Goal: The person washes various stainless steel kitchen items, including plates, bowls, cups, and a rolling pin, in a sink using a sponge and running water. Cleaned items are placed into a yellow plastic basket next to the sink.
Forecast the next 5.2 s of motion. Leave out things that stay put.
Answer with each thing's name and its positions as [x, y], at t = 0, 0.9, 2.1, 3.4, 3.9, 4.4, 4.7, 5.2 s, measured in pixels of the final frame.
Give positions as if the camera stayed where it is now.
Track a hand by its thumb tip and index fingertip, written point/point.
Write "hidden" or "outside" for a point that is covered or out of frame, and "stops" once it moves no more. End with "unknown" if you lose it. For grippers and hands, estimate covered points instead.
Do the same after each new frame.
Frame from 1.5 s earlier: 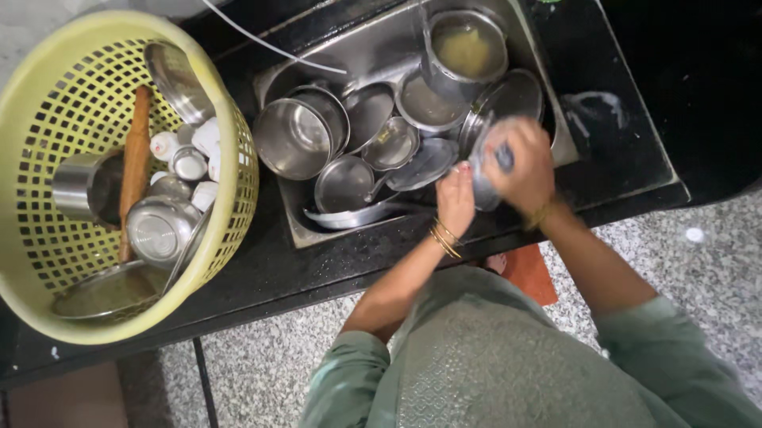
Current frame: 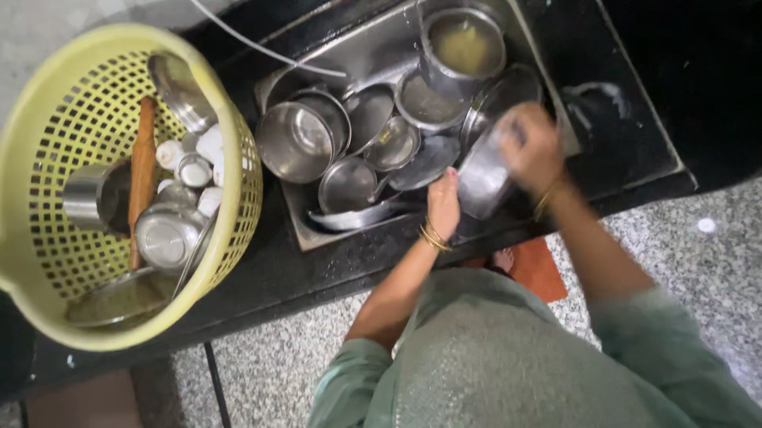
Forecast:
round-bottomed steel bowl: [488, 170] [478, 143] [556, 131] [592, 114] stops
round translucent lid: [424, 163] [424, 163] [424, 163] [414, 97] outside outside outside outside
soapy grey-green scrub pad: [514, 133] [468, 143] [637, 118] outside outside outside outside outside
left hand: [451, 175]/[456, 188] [433, 147]/[450, 163] [575, 187]/[566, 172] [403, 115]/[405, 109] outside outside [407, 30]/[421, 5] [429, 11]/[430, 7]
right hand: [505, 144]/[505, 135] [463, 160]/[452, 143] [635, 114]/[625, 105] outside outside outside outside outside

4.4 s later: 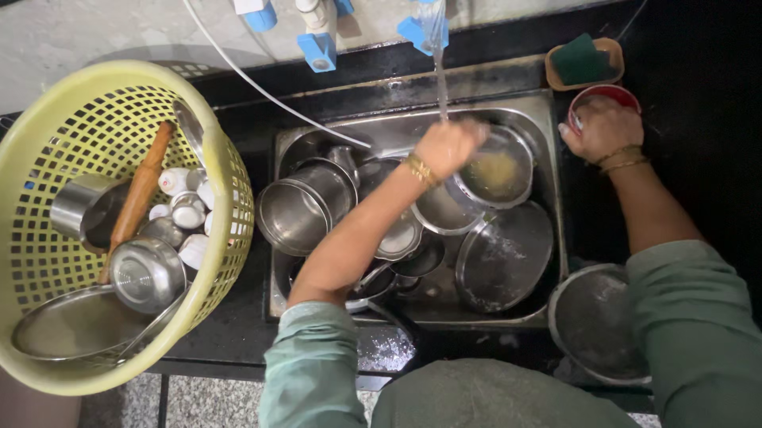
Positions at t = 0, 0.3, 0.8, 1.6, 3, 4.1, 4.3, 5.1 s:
round translucent lid: [474, 166] [453, 134] [485, 167] [461, 274] [453, 268] [481, 285] [477, 276] [444, 256]
soapy grey-green scrub pad: [588, 113] [589, 112] [580, 117] [440, 252] [503, 228] [430, 262] [422, 246] [471, 225]
left hand: [475, 140]/[484, 129] [451, 176]/[470, 158] [477, 179]/[479, 171] [466, 289]/[464, 258] [444, 278]/[449, 253] [454, 289]/[456, 248] [454, 281]/[459, 258] [444, 272]/[444, 246]
right hand: [563, 129]/[582, 119] [560, 128]/[582, 122] [593, 101]/[582, 129] [453, 251]/[444, 224] [497, 225]/[503, 207] [438, 245]/[432, 217] [438, 239]/[434, 211] [449, 231]/[465, 198]

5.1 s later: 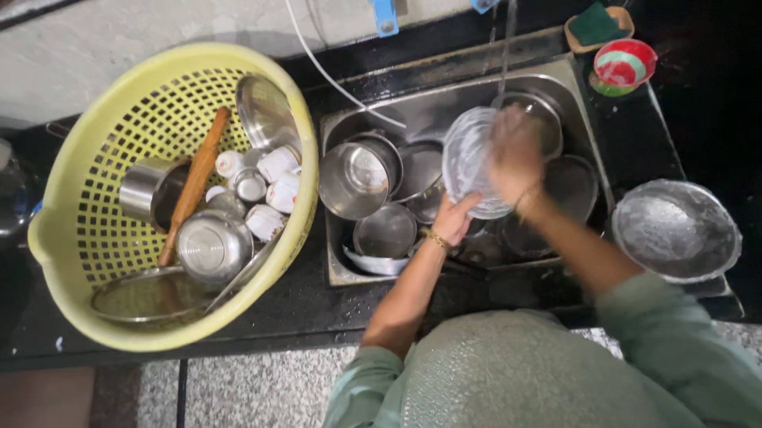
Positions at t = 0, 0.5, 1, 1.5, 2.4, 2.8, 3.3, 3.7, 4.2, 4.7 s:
round translucent lid: [482, 163] [477, 168] [512, 121] [516, 137] [503, 86] [541, 109] [500, 117] [487, 113] [532, 109] [521, 89]
soapy grey-green scrub pad: [505, 133] [490, 195] [613, 46] [628, 50] stops
left hand: [477, 198]/[475, 178] [444, 176]/[460, 167] [487, 97]/[488, 114] [493, 135]/[496, 132] [469, 88]/[477, 93] [512, 69]/[509, 84] [473, 108]/[479, 109] [449, 109]/[457, 107] [486, 72]/[493, 77] [486, 78]/[487, 66]
right hand: [484, 149]/[496, 116] [481, 216]/[479, 203] [610, 31]/[612, 28] [477, 45]/[464, 55] [486, 140]/[486, 101] [575, 80]/[581, 72] [492, 94]/[493, 68] [482, 113]/[492, 76] [570, 120]/[564, 107] [526, 170]/[532, 122]

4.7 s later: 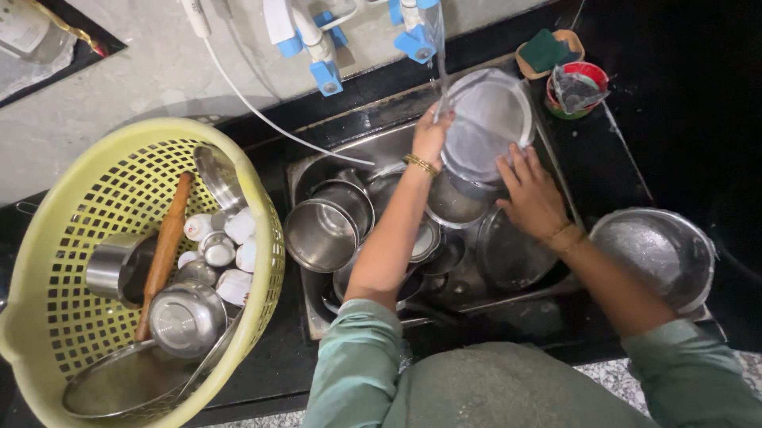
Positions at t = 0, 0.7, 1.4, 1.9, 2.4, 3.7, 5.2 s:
round-bottomed steel bowl: [655, 259] [655, 259] [655, 259] hidden hidden [461, 162] [468, 158]
round translucent lid: [486, 124] [489, 140] [438, 124] [235, 163] [225, 225] [209, 237] [209, 237]
left hand: [451, 115]/[452, 103] [467, 100]/[456, 114] [394, 122]/[401, 124] [166, 178]/[182, 179] [160, 225]/[141, 237] [417, 167]/[446, 158] [474, 110]/[468, 108]
right hand: [498, 205]/[498, 159] [559, 189]/[563, 166] [588, 244]/[586, 236] unknown

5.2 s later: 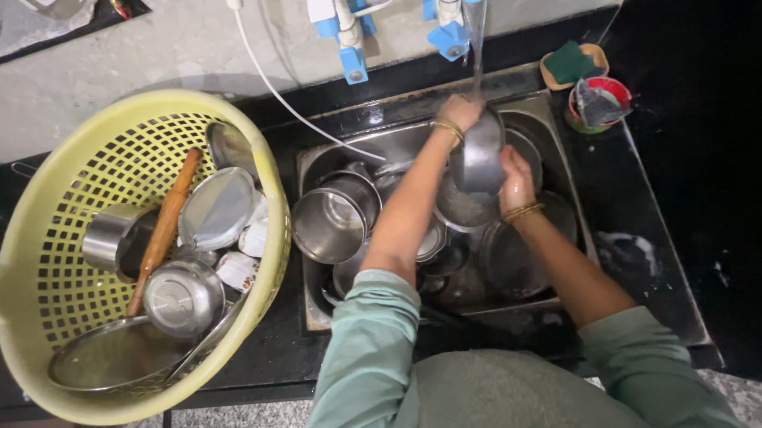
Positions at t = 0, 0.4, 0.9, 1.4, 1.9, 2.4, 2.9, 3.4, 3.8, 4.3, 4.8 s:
round-bottomed steel bowl: [481, 150] [493, 126] [490, 152] [454, 147] [513, 150] [497, 110] [412, 164] [273, 169] [251, 246] [237, 273] [237, 273]
left hand: [488, 104]/[482, 102] [510, 167]/[513, 139] [439, 140]/[453, 130] [408, 152]/[434, 142] [471, 120]/[482, 125] [480, 95]/[478, 95] [377, 168]/[379, 161] [203, 174]/[223, 167] [197, 242]/[197, 246] [242, 218]/[237, 214] [456, 275]/[450, 260]
right hand: [509, 147]/[496, 148] [544, 129]/[517, 116] [456, 118]/[462, 137] [457, 199]/[435, 172] [561, 160]/[566, 144] [611, 229]/[603, 224] [592, 246]/[585, 243] [585, 267]/[577, 263] [583, 264]/[577, 261] [600, 270]/[596, 265] [544, 273]/[541, 266]

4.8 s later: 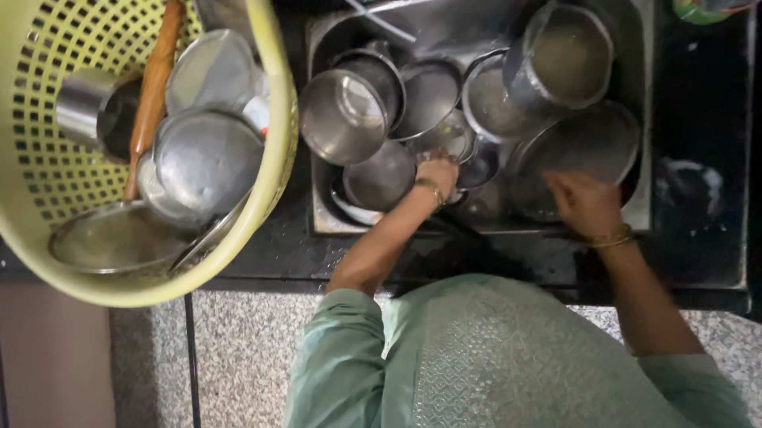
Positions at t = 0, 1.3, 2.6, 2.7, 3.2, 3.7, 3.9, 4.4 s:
soapy grey-green scrub pad: hidden outside [566, 81] [561, 88] [586, 100] [514, 155] [486, 145] [498, 163]
small scalloped steel dish: [444, 139] outside [520, 110] [513, 95] [504, 99] [489, 123] [512, 114] [477, 126]
left hand: [455, 177]/[452, 162] outside [490, 107]/[509, 93] [494, 103]/[501, 86] [457, 103]/[477, 87] [452, 103]/[466, 79] [460, 99]/[476, 75] [440, 94]/[462, 81]
right hand: [552, 181]/[550, 172] outside [540, 96]/[535, 77] [541, 97]/[547, 70] [560, 86]/[552, 102] [500, 170]/[483, 149] [493, 155]/[483, 135] [484, 175]/[472, 156]

